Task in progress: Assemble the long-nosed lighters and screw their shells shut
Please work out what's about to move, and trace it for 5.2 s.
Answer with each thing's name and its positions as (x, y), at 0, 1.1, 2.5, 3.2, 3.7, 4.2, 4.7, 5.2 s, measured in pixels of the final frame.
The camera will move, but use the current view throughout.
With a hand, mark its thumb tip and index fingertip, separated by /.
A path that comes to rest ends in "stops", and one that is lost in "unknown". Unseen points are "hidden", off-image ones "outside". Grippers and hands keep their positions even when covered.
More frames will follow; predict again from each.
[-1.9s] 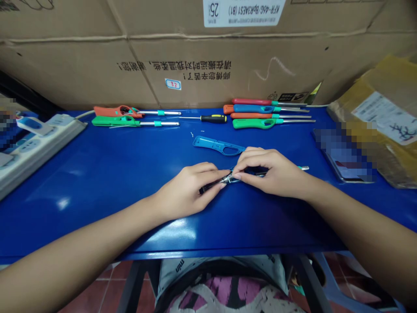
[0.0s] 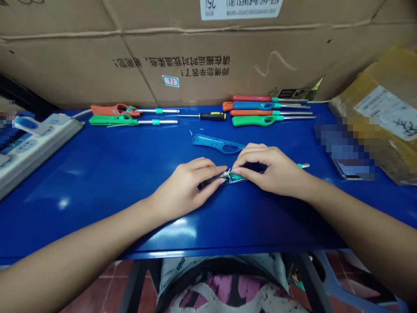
blue long-nosed lighter body: (232, 177) (232, 177) (232, 176) (232, 174) (233, 177) (232, 174) (234, 170) (232, 168)
left hand: (223, 181)/(231, 171) (225, 182)/(233, 171) (227, 184)/(228, 165) (219, 187)/(220, 173) (224, 183)/(225, 172) (218, 174)/(223, 169) (214, 168)/(222, 162) (218, 177)/(230, 169)
right hand: (234, 171)/(235, 175) (234, 170)/(235, 174) (229, 176)/(225, 164) (231, 173)/(226, 170) (231, 182)/(225, 178) (234, 170)/(230, 165) (252, 156)/(252, 159) (244, 167)/(248, 166)

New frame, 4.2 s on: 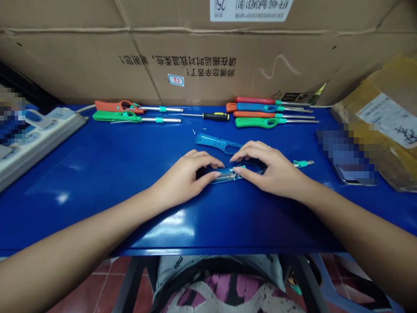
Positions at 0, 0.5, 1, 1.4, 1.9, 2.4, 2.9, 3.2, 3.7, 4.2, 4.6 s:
left hand: (220, 174)/(225, 169) (216, 167)/(224, 162) (220, 177)/(232, 169) (221, 177)/(233, 173) (220, 177)/(233, 174) (220, 177)/(236, 174) (220, 177)/(234, 174) (221, 177)/(232, 174) (220, 176)/(230, 174) stops
right hand: (236, 170)/(232, 165) (254, 157)/(254, 160) (246, 168)/(250, 167) (246, 171)/(249, 168) (244, 172)/(247, 167) (241, 176)/(241, 164) (240, 174)/(241, 164) (241, 172)/(239, 164) (242, 172)/(239, 164) (246, 169)/(239, 163) (245, 166)/(240, 160)

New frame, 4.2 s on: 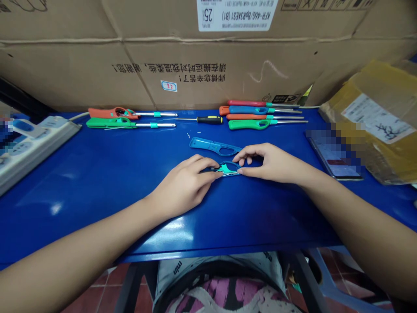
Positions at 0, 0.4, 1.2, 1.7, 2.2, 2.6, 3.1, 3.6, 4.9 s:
blue lighter shell half: (215, 146) (215, 146) (215, 146) (215, 146) (215, 146) (218, 148) (217, 150) (219, 146) (218, 170)
left hand: (213, 179)/(225, 176) (212, 178)/(223, 175) (213, 176)/(224, 169) (219, 179)/(226, 169) (219, 178)/(227, 168) (213, 166)/(217, 155) (196, 156)/(197, 135) (197, 148)/(200, 147) (210, 180)/(213, 171)
right hand: (240, 171)/(233, 165) (239, 168)/(234, 162) (244, 168)/(250, 170) (235, 170)/(239, 165) (231, 173)/(235, 173) (244, 148)/(244, 149) (242, 150)/(245, 149) (243, 149)/(243, 146) (232, 177)/(228, 165)

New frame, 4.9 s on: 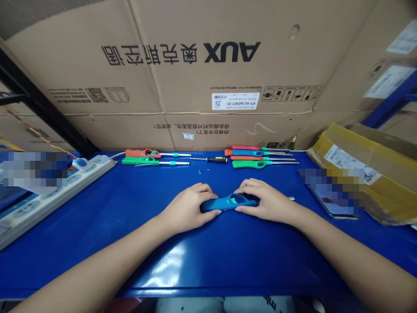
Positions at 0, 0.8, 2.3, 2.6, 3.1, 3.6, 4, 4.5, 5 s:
blue long-nosed lighter body: (231, 205) (233, 205) (234, 206) (235, 206) (233, 203) (233, 210) (232, 201) (231, 198) (234, 197)
left hand: (219, 211)/(221, 203) (219, 212)/(221, 203) (222, 214)/(221, 203) (221, 216)/(220, 202) (221, 209)/(224, 200) (227, 215)/(230, 210) (223, 207)/(225, 204) (219, 202)/(222, 197) (219, 188)/(219, 196)
right hand: (238, 209)/(234, 199) (242, 209)/(234, 199) (239, 209)/(232, 199) (238, 209)/(232, 198) (239, 203)/(230, 197) (234, 212)/(230, 209) (237, 204)/(234, 200) (242, 201)/(242, 195) (239, 207)/(231, 188)

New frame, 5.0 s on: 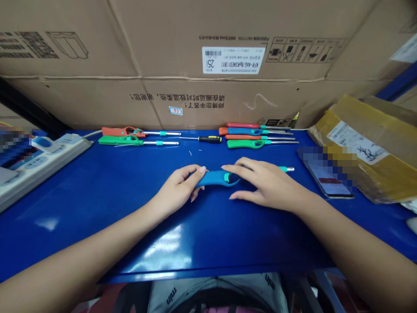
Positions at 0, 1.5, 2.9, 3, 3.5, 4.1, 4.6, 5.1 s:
blue long-nosed lighter body: (227, 180) (224, 166) (223, 169) (223, 171) (221, 173) (219, 171) (219, 176) (218, 179)
blue lighter shell half: (220, 178) (217, 168) (216, 170) (216, 172) (213, 173) (210, 171) (210, 177) (209, 180)
left hand: (210, 170)/(210, 180) (208, 179)/(212, 166) (210, 167)/(208, 174) (207, 165)/(204, 176) (206, 164)/(200, 179) (197, 160)/(197, 169) (199, 164)/(194, 172) (207, 174)/(199, 184)
right hand: (232, 191)/(224, 170) (264, 156)/(259, 150) (240, 175)/(236, 166) (241, 175)/(237, 170) (240, 182)/(238, 178) (243, 181)/(237, 174) (241, 186)/(237, 185) (240, 185)/(240, 180)

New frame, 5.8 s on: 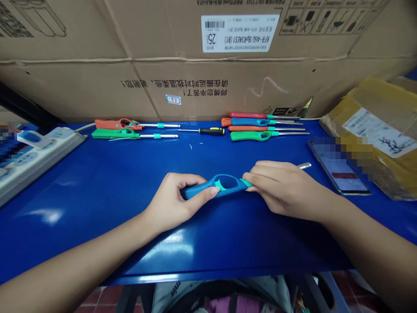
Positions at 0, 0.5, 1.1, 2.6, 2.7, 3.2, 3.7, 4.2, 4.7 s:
blue long-nosed lighter body: (220, 186) (216, 180) (222, 178) (237, 189) stops
blue lighter shell half: (212, 187) (210, 182) (214, 178) (227, 188) stops
black and yellow screwdriver: (201, 130) (201, 130) (201, 130) (235, 145) (238, 144) (235, 142) (240, 144) (255, 160) (253, 162)
small silver screw: (201, 143) (201, 143) (201, 143) hidden hidden (205, 167) (213, 184) (215, 190) (216, 191)
left hand: (221, 190)/(210, 203) (218, 179)/(209, 192) (209, 187)/(212, 173) (205, 140)/(205, 131) (207, 140)/(204, 134) (206, 166)/(203, 172) (216, 183)/(213, 192) (219, 189)/(216, 198) (219, 191)/(217, 200)
right hand: (253, 186)/(243, 188) (243, 182)/(236, 181) (242, 178)/(237, 172) (236, 149)/(236, 153) (239, 148)/(238, 152) (244, 148)/(244, 139) (258, 130)/(255, 140) (269, 128)/(277, 138) (267, 131)/(275, 138)

